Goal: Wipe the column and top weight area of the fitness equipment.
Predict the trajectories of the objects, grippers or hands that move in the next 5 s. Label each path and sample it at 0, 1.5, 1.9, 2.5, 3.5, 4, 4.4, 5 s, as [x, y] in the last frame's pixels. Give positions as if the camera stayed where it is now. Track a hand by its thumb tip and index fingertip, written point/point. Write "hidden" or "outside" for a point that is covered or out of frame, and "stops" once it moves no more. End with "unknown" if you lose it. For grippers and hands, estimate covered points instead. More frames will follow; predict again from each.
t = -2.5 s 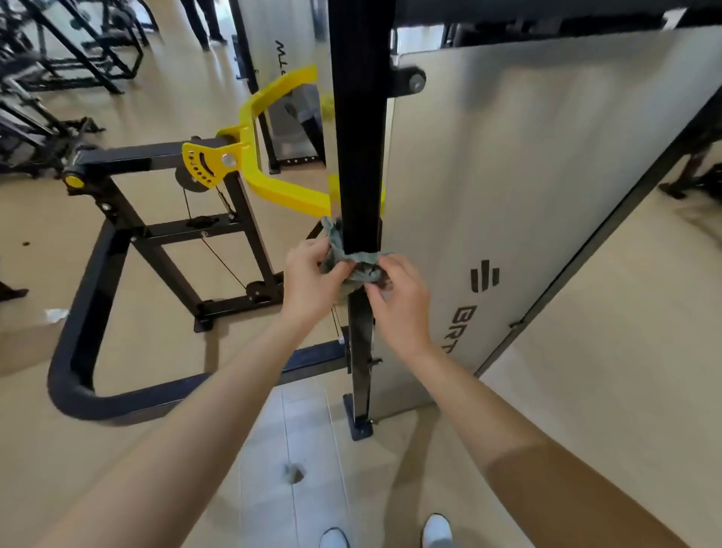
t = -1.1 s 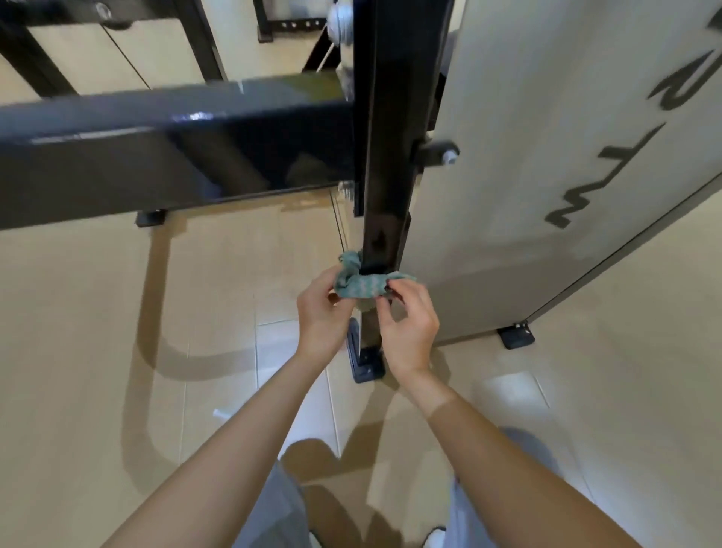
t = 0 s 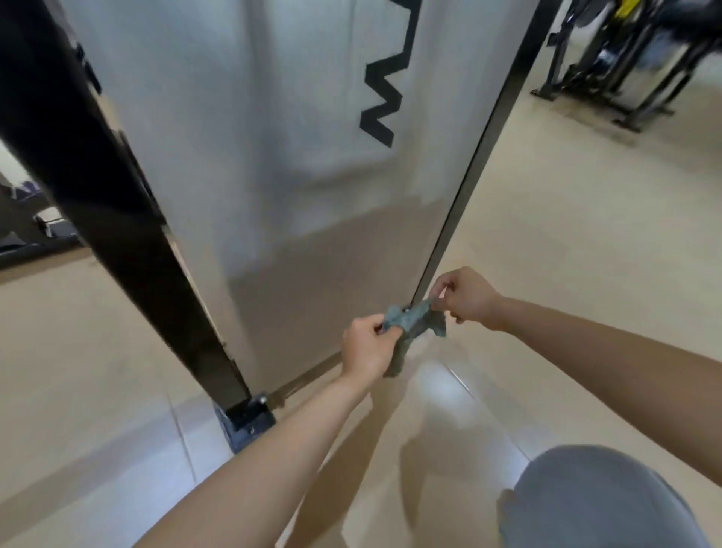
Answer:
grey-green cleaning cloth: [411, 325] [427, 283] [452, 236] [511, 105] outside hidden hidden hidden
left hand: [399, 328]/[398, 338] [433, 281]/[428, 283] [456, 239]/[449, 236] [520, 94]/[503, 94] unknown
right hand: [440, 307]/[438, 306] [429, 283]/[422, 263] [449, 236]/[449, 215] [506, 112]/[509, 89] outside unknown

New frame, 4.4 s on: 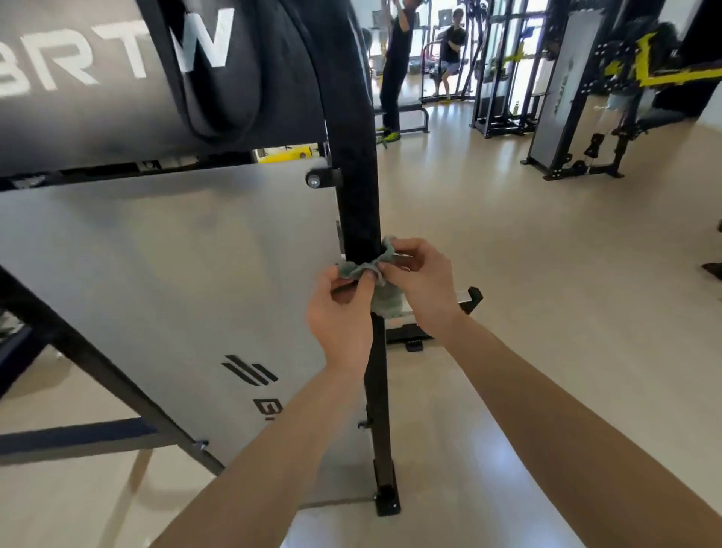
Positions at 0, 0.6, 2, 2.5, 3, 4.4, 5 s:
grey-green cleaning cloth: [377, 277] [373, 283] [386, 351] [344, 229] [267, 153] [142, 177] outside
left hand: [368, 273]/[354, 268] [385, 284]/[370, 280] [388, 349]/[379, 343] [344, 236]/[324, 223] [219, 180]/[201, 165] [161, 193]/[132, 121] [22, 106]/outside
right hand: [380, 270]/[391, 248] [386, 276]/[381, 243] [394, 351]/[387, 338] [368, 237]/[371, 207] [302, 168]/[284, 121] [167, 142]/[147, 123] [166, 144]/[137, 66]

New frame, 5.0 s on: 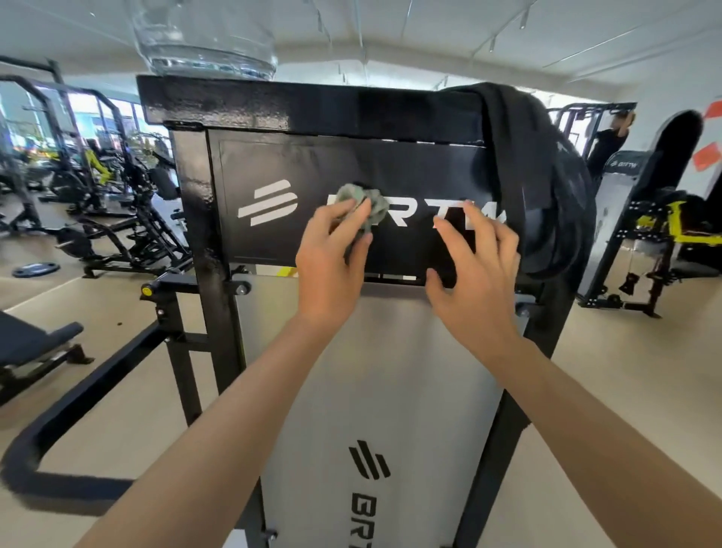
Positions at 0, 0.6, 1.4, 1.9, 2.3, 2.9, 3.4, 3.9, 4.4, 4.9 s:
grey-green cleaning cloth: [363, 205] [263, 155] [279, 156] [455, 175] [403, 147] [422, 142] [515, 200] [509, 132] [501, 170] [538, 242]
black looped strap: [526, 169] [526, 169] [526, 169] [531, 141] [488, 156] [555, 159] [587, 171] [591, 187] [579, 188] [586, 180]
left hand: [358, 234]/[360, 199] [264, 180]/[255, 148] [277, 179]/[270, 140] [431, 205]/[451, 165] [384, 180]/[397, 136] [404, 171]/[419, 127] [480, 224]/[511, 201] [489, 165]/[507, 125] [462, 202]/[487, 164] [501, 259]/[539, 241]
right hand: [434, 271]/[442, 223] [419, 255]/[433, 212] [419, 255]/[458, 198] [491, 218]/[507, 176] [496, 129]/[547, 75] [534, 123]/[538, 74] [548, 139]/[536, 89] [554, 144]/[555, 95] [562, 142]/[556, 94] [565, 144]/[560, 95]

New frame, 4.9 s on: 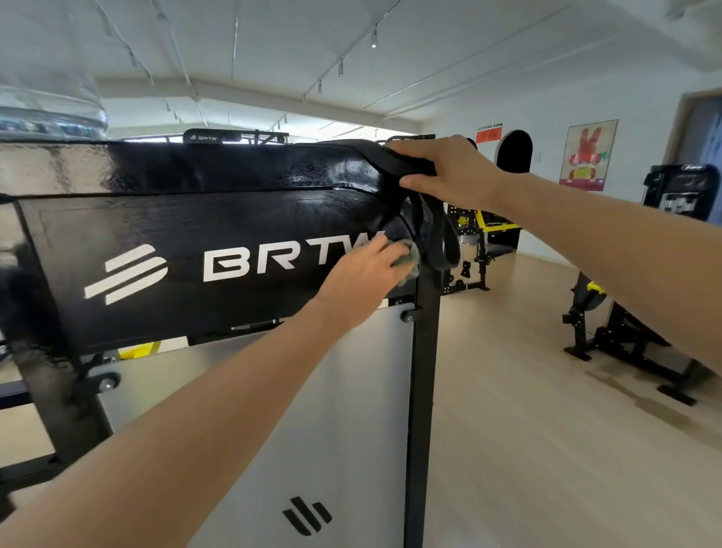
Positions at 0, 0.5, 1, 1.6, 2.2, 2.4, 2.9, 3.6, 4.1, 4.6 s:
grey-green cleaning cloth: [405, 258] [339, 239] [293, 297] [282, 225] [229, 233] [171, 262] [239, 215] [121, 269] [142, 273] [123, 410]
black looped strap: [426, 206] [395, 214] [384, 209] stops
left hand: [381, 278]/[406, 257] [311, 264]/[335, 235] [272, 318]/[288, 292] [165, 224]/[165, 160] [144, 187]/[151, 128] [141, 183]/[151, 128] [151, 197]/[149, 130] [32, 317]/outside [39, 326]/outside [63, 428]/[69, 380]
right hand: [405, 180]/[392, 143] [388, 188]/[391, 148] [329, 271]/[316, 228] [301, 232]/[289, 204] [249, 241]/[233, 200] [194, 275]/[178, 249] [264, 230]/[249, 195] [149, 284]/[129, 256] [173, 283]/[152, 257] [145, 405]/[127, 387]

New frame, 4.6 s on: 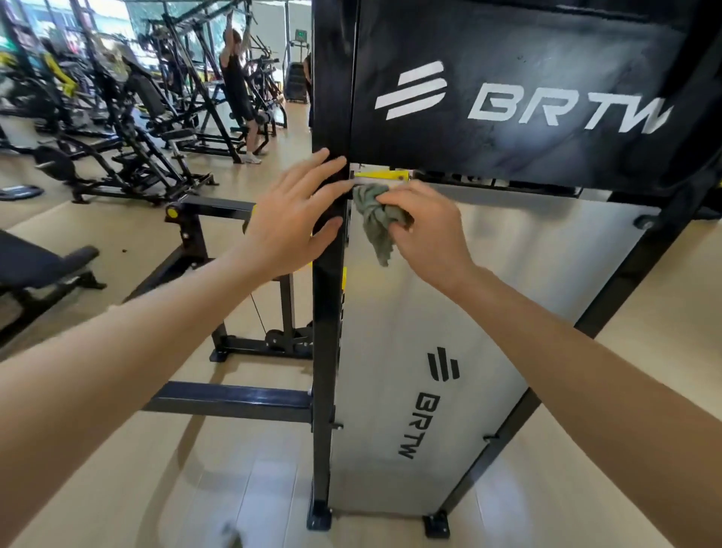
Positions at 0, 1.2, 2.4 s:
grey-green cleaning cloth: [377, 217] [323, 469] [182, 517]
left hand: [338, 215]/[346, 180] [313, 469]/[319, 458] [157, 524]/[168, 523]
right hand: [392, 219]/[383, 199] [330, 473]/[313, 442] [200, 523]/[196, 514]

